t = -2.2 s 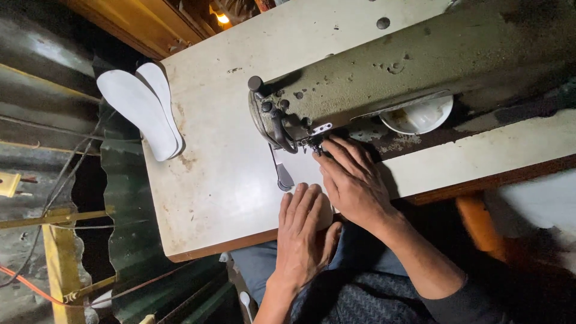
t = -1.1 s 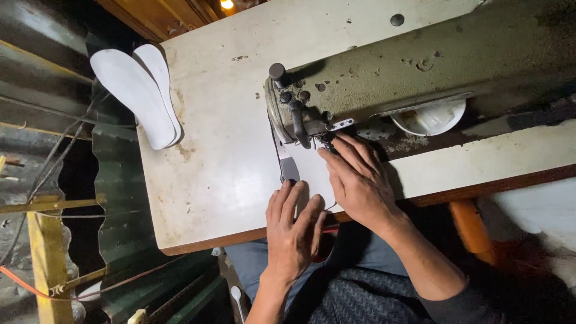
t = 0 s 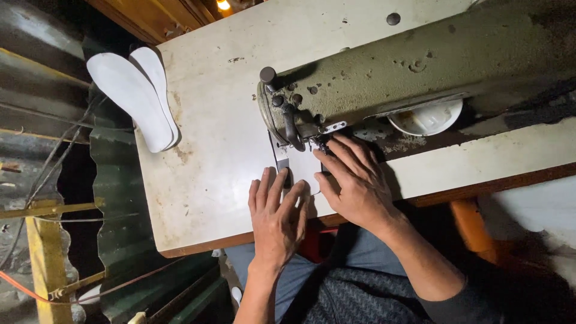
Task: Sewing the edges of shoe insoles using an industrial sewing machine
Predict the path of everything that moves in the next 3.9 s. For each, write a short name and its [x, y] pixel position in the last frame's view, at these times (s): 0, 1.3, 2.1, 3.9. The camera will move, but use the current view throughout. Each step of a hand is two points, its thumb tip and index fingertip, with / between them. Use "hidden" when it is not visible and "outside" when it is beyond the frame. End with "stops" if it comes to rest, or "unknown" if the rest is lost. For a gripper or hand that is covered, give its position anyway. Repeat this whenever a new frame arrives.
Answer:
white shoe insole: [303, 164] [307, 162] [300, 152] [300, 144]
left hand: [305, 200]/[302, 183] [306, 180]/[288, 150] [280, 156]/[281, 142] [291, 143]/[285, 148]
right hand: [318, 173]/[316, 152] [318, 177]/[322, 153] [320, 176]/[321, 161] [371, 249]/[376, 223]

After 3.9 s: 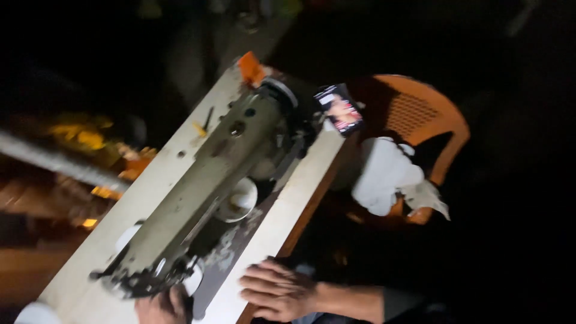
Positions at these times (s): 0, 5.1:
white shoe insole: [187, 279] [117, 249]
left hand: [175, 286]/[181, 291] [168, 296]/[150, 290]
right hand: [254, 314]/[241, 295] [372, 160]/[375, 151]

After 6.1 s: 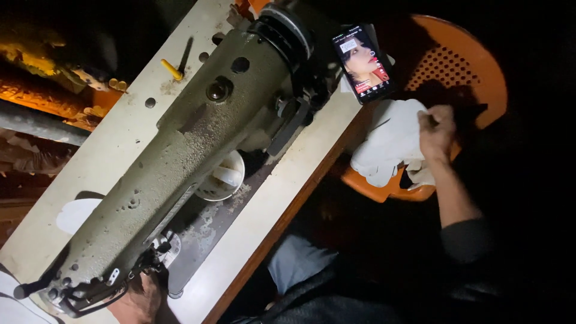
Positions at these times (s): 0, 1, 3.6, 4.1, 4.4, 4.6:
white shoe insole: [396, 135] outside [195, 297] [195, 297] [195, 292] [189, 291]
right hand: [419, 112]/[427, 112] [179, 297]/[185, 292] unknown

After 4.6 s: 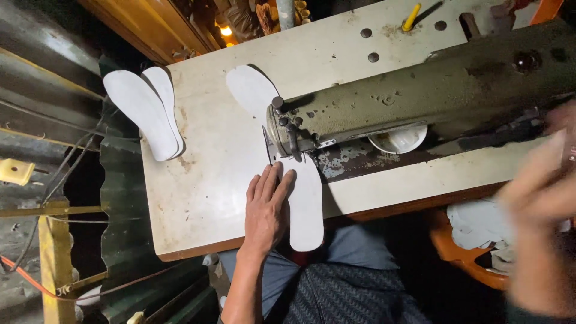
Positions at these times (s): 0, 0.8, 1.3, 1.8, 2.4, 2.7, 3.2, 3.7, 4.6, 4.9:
white shoe insole: [255, 96] [255, 95] [227, 119] [232, 121] [189, 115] [158, 113] stops
white shoe insole: [305, 198] [304, 189] [304, 186] [301, 180] [298, 173] [298, 171] [297, 171] [296, 168] [295, 165] [294, 163]
left hand: [277, 196]/[290, 172] [265, 150]/[270, 143] [237, 165]/[232, 154] [238, 163]/[224, 154] [200, 158]/[192, 155] [202, 163]/[183, 155] [300, 208]/[290, 180] [307, 202]/[292, 178] [297, 189]/[284, 147] [299, 183]/[285, 141]

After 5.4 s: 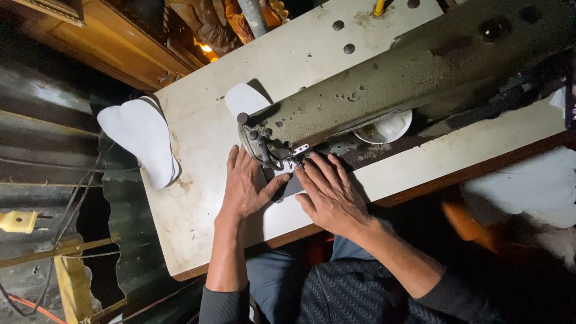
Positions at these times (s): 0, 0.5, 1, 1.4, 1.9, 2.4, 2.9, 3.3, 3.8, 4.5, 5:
white shoe insole: [245, 103] [232, 150] [268, 191] [302, 194] [295, 187] [291, 185] [294, 181] [291, 177] [287, 176] stops
left hand: [292, 181]/[271, 146] [288, 187]/[264, 169] [302, 198]/[285, 181] [317, 213]/[300, 188] [325, 222]/[304, 194] [310, 219]/[289, 191] [303, 211]/[281, 183] [298, 205]/[276, 175] [284, 190]/[271, 164] [278, 181]/[270, 171] [277, 174]/[269, 156]
right hand: [297, 196]/[295, 169] [297, 195]/[295, 168] [309, 191]/[298, 169] [312, 187]/[302, 171] [314, 185]/[301, 171] [313, 185]/[301, 171] [311, 183]/[302, 173] [308, 185]/[301, 173] [301, 191]/[300, 175] [299, 194]/[298, 173] [299, 195]/[297, 173]

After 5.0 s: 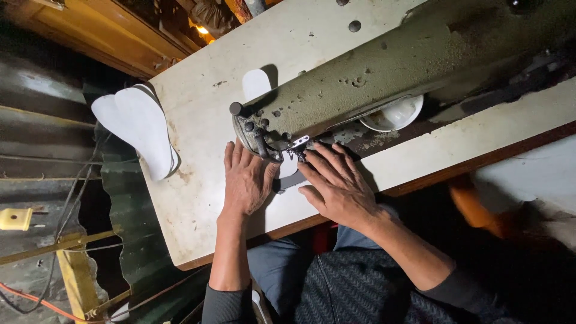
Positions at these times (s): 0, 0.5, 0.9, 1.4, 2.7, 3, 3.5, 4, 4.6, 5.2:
white shoe insole: [285, 164] [245, 93] [225, 112] [232, 154] [274, 183] [280, 181] [285, 185] [285, 181] [285, 176] [285, 173]
left hand: [277, 165]/[268, 146] [277, 162]/[267, 141] [275, 163]/[265, 143] [273, 173]/[264, 157] [285, 198]/[283, 179] [298, 207]/[292, 186] [305, 228]/[296, 203] [304, 225]/[289, 197] [306, 217]/[289, 189] [304, 207]/[288, 180]

